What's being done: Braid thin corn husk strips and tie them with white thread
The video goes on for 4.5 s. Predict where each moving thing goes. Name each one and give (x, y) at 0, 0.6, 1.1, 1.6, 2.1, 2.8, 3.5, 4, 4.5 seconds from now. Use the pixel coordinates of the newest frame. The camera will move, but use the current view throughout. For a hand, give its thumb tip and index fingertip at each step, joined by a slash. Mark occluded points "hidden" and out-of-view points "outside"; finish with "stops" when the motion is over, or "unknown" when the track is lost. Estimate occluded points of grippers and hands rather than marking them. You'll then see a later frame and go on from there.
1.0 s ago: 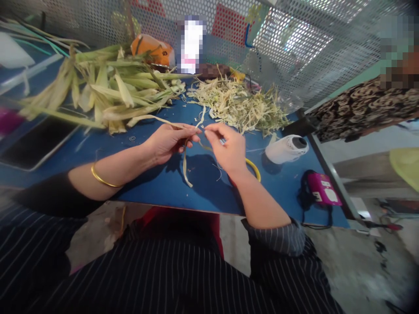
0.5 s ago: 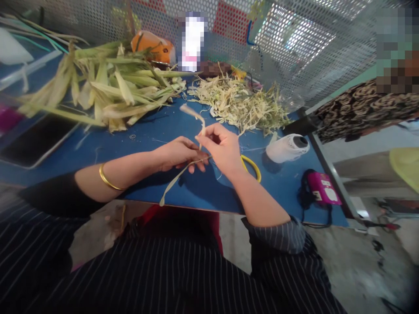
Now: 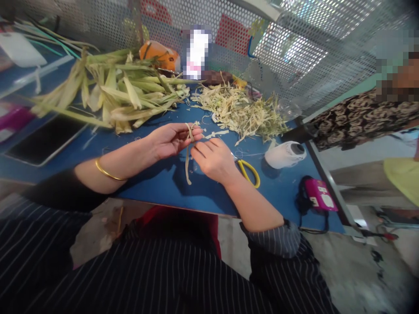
thin corn husk strip braid: (191, 133) (195, 136) (191, 135) (193, 137) (196, 138) (200, 137) (201, 135) (192, 146) (201, 141)
left hand: (193, 130)/(198, 127) (193, 134)/(198, 131) (193, 128)/(197, 127) (195, 137)/(197, 133) (195, 129)/(198, 131) (197, 135)/(201, 134) (201, 137)/(204, 135) (198, 150)/(197, 155) unknown
right hand: (195, 153)/(194, 152) (196, 150)/(191, 148) (195, 150)/(186, 142) (193, 152)/(187, 150) (199, 144)/(198, 147) (203, 142)/(202, 144) (210, 139)/(204, 140) (185, 149)/(186, 142) (201, 140)/(202, 135)

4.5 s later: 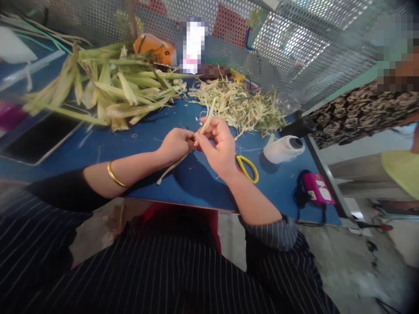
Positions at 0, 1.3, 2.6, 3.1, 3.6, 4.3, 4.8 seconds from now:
thin corn husk strip braid: (198, 137) (199, 135) (200, 146) (201, 141) (200, 137) stops
right hand: (198, 135)/(199, 131) (209, 130)/(207, 133) (206, 133)/(206, 141) (205, 130)/(208, 135) (204, 143)/(199, 141) (212, 129)/(208, 134) (214, 141)/(216, 147)

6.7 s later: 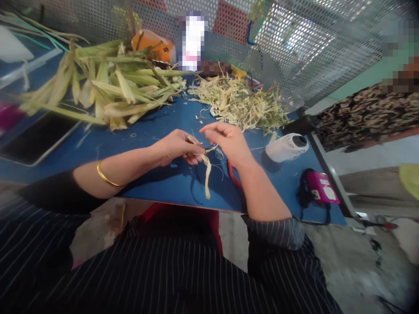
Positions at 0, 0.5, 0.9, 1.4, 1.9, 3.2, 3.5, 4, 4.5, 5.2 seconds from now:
thin corn husk strip braid: (205, 155) (205, 157) (209, 156) (203, 147) (201, 143) (194, 129) (194, 130) (201, 141) (202, 143) (205, 149)
left hand: (205, 152)/(204, 153) (206, 161)/(205, 163) (210, 164)/(210, 169) (205, 150)/(207, 153) (202, 142)/(208, 145) (196, 127)/(202, 129) (195, 128)/(199, 131) (207, 145)/(207, 152) (206, 146)/(203, 152) (208, 153)/(206, 161)
right hand: (205, 130)/(203, 134) (196, 140)/(201, 143) (222, 114)/(219, 122) (205, 135)/(205, 136) (209, 130)/(210, 133) (200, 135)/(203, 138) (213, 135)/(215, 141) (200, 134)/(206, 140) (205, 127)/(212, 141) (205, 130)/(209, 137)

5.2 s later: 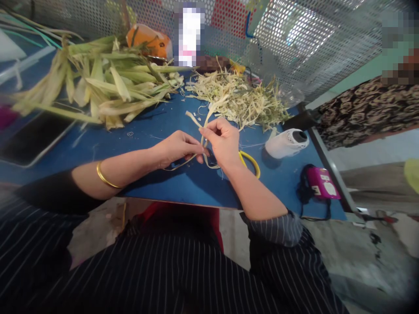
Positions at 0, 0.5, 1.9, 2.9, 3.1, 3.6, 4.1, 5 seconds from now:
thin corn husk strip braid: (203, 147) (194, 124) (193, 128) (198, 138) (200, 141) (198, 139) (196, 130) (199, 134)
left hand: (206, 150)/(204, 158) (200, 128)/(203, 127) (201, 131)/(193, 136) (199, 142)/(200, 144) (198, 146)/(201, 147) (203, 153)/(201, 157) (198, 127)/(199, 135) (205, 135)/(202, 137)
right hand: (202, 127)/(207, 134) (191, 135)/(195, 144) (203, 133)/(205, 142) (201, 128)/(207, 136) (203, 127)/(208, 123) (196, 134)/(201, 138) (206, 125)/(208, 140) (211, 121)/(212, 129)

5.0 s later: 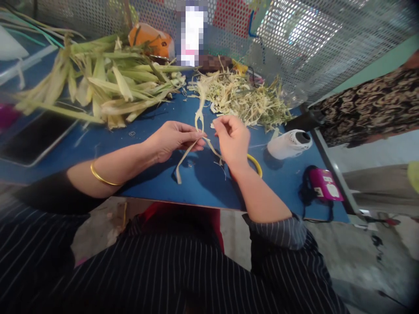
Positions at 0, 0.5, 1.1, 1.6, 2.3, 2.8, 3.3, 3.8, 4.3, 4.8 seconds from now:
thin corn husk strip braid: (202, 134) (197, 128) (196, 129) (197, 131) (199, 139) (201, 146) (193, 128) (189, 124) (200, 132) (202, 128)
left hand: (208, 136)/(205, 138) (204, 130)/(200, 129) (204, 132)/(198, 133) (207, 129)/(197, 136) (207, 143)/(202, 147) (206, 149)/(202, 154) (196, 130)/(197, 132) (193, 121)/(196, 124) (203, 132)/(206, 135) (208, 133)/(202, 137)
right hand: (214, 122)/(214, 130) (193, 141)/(196, 149) (201, 134)/(203, 144) (206, 134)/(208, 147) (203, 130)/(205, 137) (217, 119)/(217, 121) (199, 141)/(197, 143) (193, 145)/(185, 137) (210, 124)/(212, 132) (205, 126)/(209, 137)

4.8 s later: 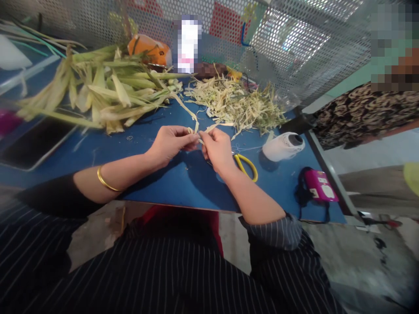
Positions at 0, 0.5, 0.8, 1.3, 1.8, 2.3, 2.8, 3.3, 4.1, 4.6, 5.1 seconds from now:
thin corn husk strip braid: (197, 132) (192, 131) (199, 136) (194, 133) (194, 133) (198, 138) (199, 144) (203, 153) (202, 149) (195, 136) (190, 128)
left hand: (202, 137)/(198, 140) (195, 133)/(191, 132) (202, 140)/(200, 140) (197, 135)/(193, 135) (196, 132)/(192, 133) (197, 137)/(195, 137) (198, 144)/(197, 146) (200, 153)/(202, 154) (206, 153)/(201, 152) (199, 136)/(196, 135) (193, 127)/(189, 129)
right hand: (200, 130)/(204, 140) (195, 141)/(188, 141) (205, 132)/(201, 135) (200, 134)/(201, 134) (218, 122)/(211, 134) (200, 138)/(208, 154) (197, 137)/(201, 138) (204, 130)/(208, 137) (210, 121)/(205, 125) (202, 137)/(202, 143) (185, 143)/(186, 143)

